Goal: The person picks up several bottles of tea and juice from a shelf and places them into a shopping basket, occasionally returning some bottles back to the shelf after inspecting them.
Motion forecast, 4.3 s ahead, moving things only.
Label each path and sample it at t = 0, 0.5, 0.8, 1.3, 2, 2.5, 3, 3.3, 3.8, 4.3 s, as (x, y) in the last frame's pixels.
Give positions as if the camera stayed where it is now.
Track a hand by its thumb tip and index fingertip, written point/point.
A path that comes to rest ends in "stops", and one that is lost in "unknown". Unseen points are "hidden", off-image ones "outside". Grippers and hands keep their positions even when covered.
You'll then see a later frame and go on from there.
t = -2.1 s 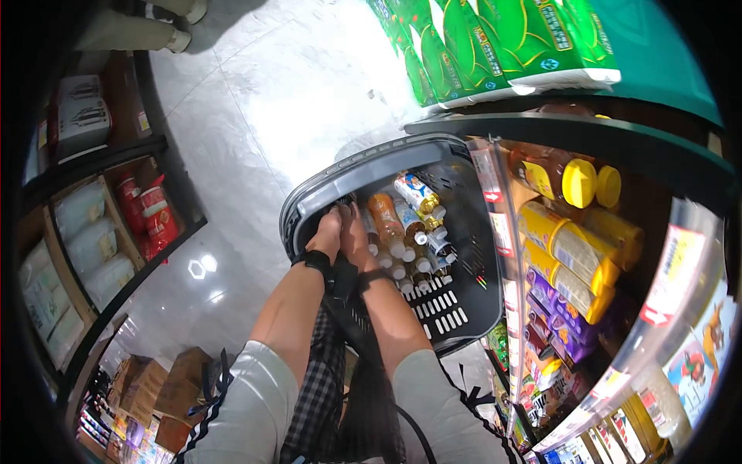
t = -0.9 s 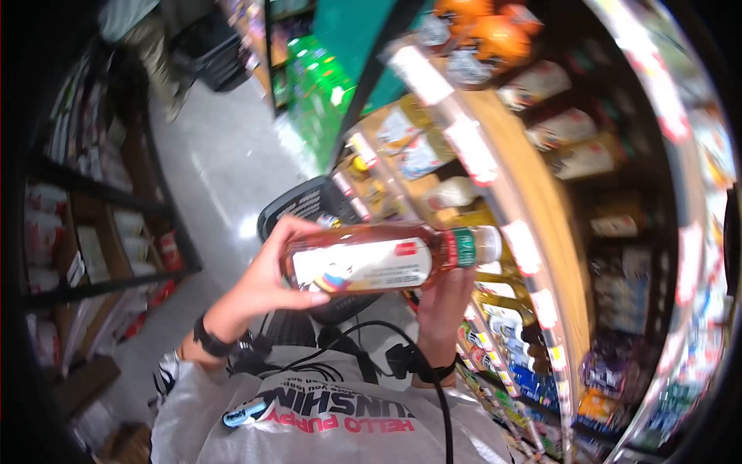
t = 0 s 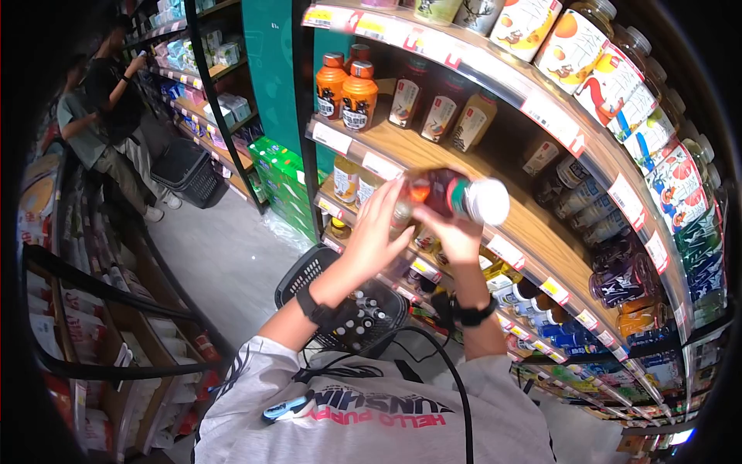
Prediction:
dark red tea bottle with green neck band: (438, 195) (400, 100) (399, 102) (401, 100) (400, 110) stops
oolong tea bottle with pale blue label: hidden hidden hidden hidden hidden (317, 301) (314, 298) (312, 298) (322, 280) (429, 313)
left hand: (411, 232)/(398, 181) (399, 153)/(379, 107) (403, 158)/(389, 110) (403, 157)/(397, 122) (332, 348)/(331, 346) (339, 330)/(341, 330) (321, 307)/(320, 312) (319, 306)/(317, 312) (316, 288)/(324, 292) (382, 335)/(380, 297)
right hand: (416, 214)/(446, 173) (387, 115)/(416, 97) (393, 121)/(422, 104) (395, 142)/(413, 126) (405, 205)/(411, 179) (348, 332)/(348, 331) (325, 312)/(324, 311) (326, 316)/(329, 313) (345, 297)/(343, 293) (499, 296)/(502, 267)

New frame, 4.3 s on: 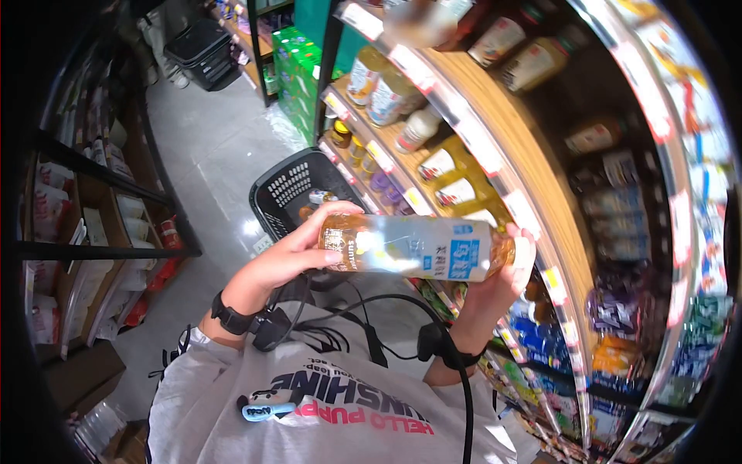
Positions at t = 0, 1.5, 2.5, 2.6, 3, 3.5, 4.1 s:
oolong tea bottle with pale blue label: (420, 247) (476, 414) (600, 366) (617, 341) (627, 281) (629, 266) (624, 272)
left hand: (342, 259)/(357, 207) (425, 431)/(456, 390) (569, 341)/(603, 322) (586, 321)/(615, 303) (599, 288)/(612, 260) (603, 272)/(615, 244) (589, 281)/(598, 259)
right hand: (510, 264)/(523, 230) (487, 392)/(488, 369) (583, 372)/(622, 362) (600, 349)/(634, 344) (619, 287)/(641, 290) (598, 287)/(607, 282) (582, 280)/(583, 278)

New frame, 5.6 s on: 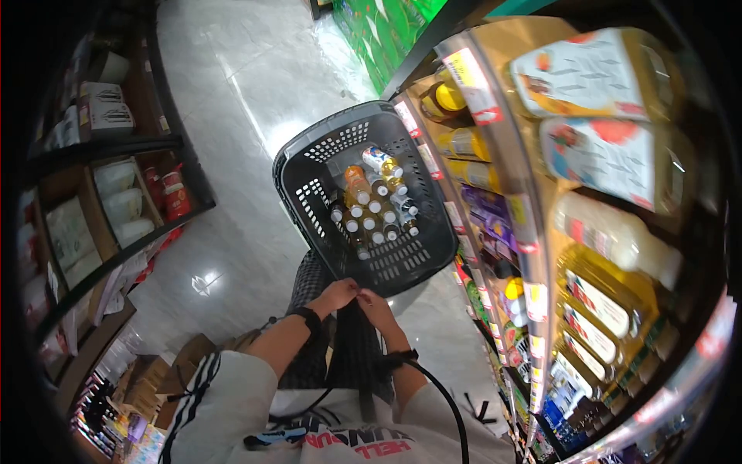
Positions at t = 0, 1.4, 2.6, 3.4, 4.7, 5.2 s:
orange sports drink bottle: (357, 184) (400, 298) outside outside outside outside
left hand: (354, 289)/(354, 286) (388, 309)/(401, 274) outside outside outside outside
right hand: (358, 300)/(357, 291) (421, 337)/(448, 316) outside outside outside outside

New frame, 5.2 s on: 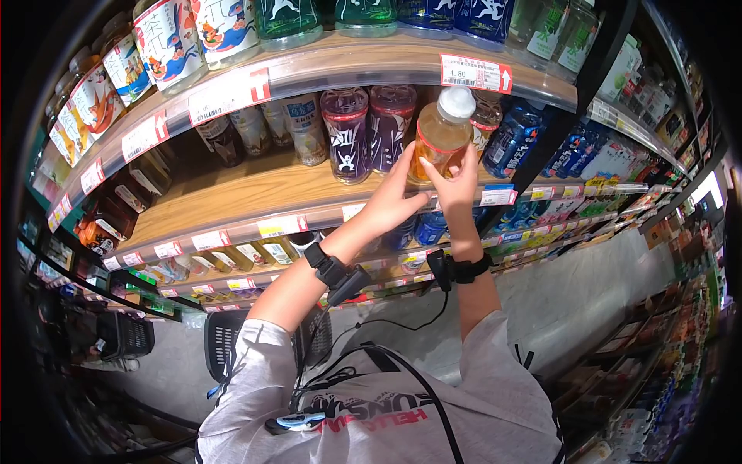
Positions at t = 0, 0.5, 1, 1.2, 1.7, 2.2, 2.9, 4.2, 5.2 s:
orange sports drink bottle: (442, 139) (434, 133) (431, 133) (435, 131) (433, 132) (430, 123) (423, 136) stops
left hand: (426, 195)/(411, 141) (426, 189)/(409, 139) (404, 175)/(403, 149) (395, 156)/(412, 134) (389, 149)/(401, 136) (378, 154)/(394, 141) (289, 290)/(285, 283) (258, 353)/(261, 354) (256, 347)/(246, 338)
right hand: (423, 159)/(452, 135) (422, 154)/(451, 138) (420, 163)/(450, 141) (418, 167)/(450, 146) (423, 168)/(445, 164) (414, 153)/(437, 148) (389, 205)/(396, 183) (278, 346)/(278, 345) (249, 341)/(250, 333)

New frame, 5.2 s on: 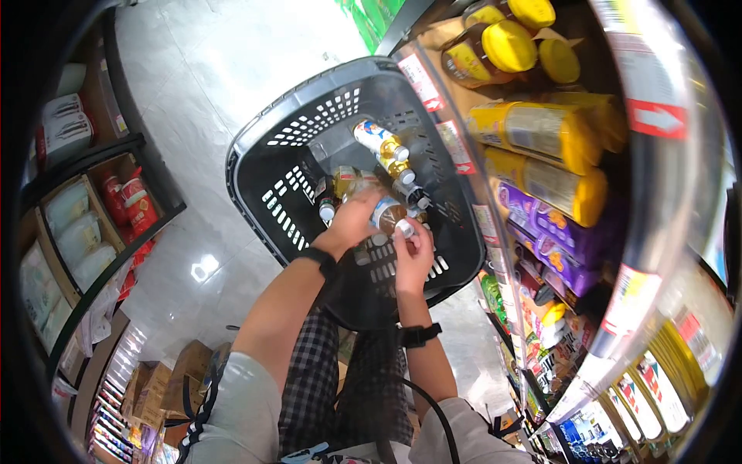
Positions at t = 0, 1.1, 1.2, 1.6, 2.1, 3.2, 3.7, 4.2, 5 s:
yellow tea bottle with blue whale label: (379, 139) (379, 139) (379, 139) (379, 139) (379, 139) (379, 139) (379, 139) (379, 139) (377, 170)

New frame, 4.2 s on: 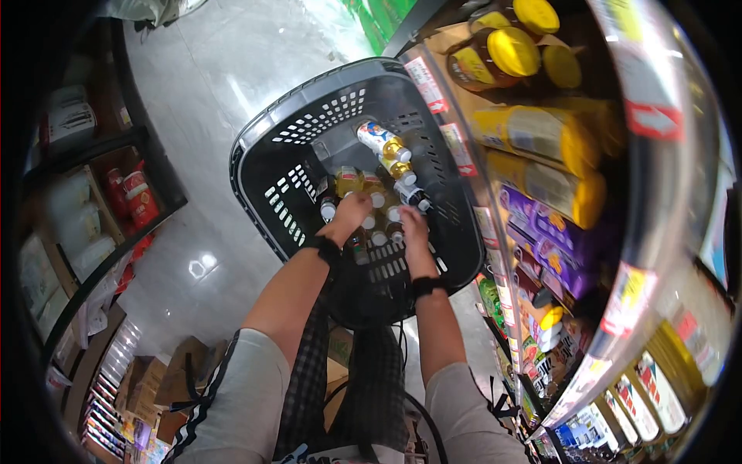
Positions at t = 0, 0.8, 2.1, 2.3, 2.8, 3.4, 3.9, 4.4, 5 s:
yellow tea bottle with blue whale label: (381, 139) (379, 170) hidden hidden hidden hidden hidden hidden hidden
left hand: (370, 201)/(369, 202) (359, 178)/(364, 141) unknown
right hand: (399, 213)/(399, 208) (385, 186)/(400, 179) unknown

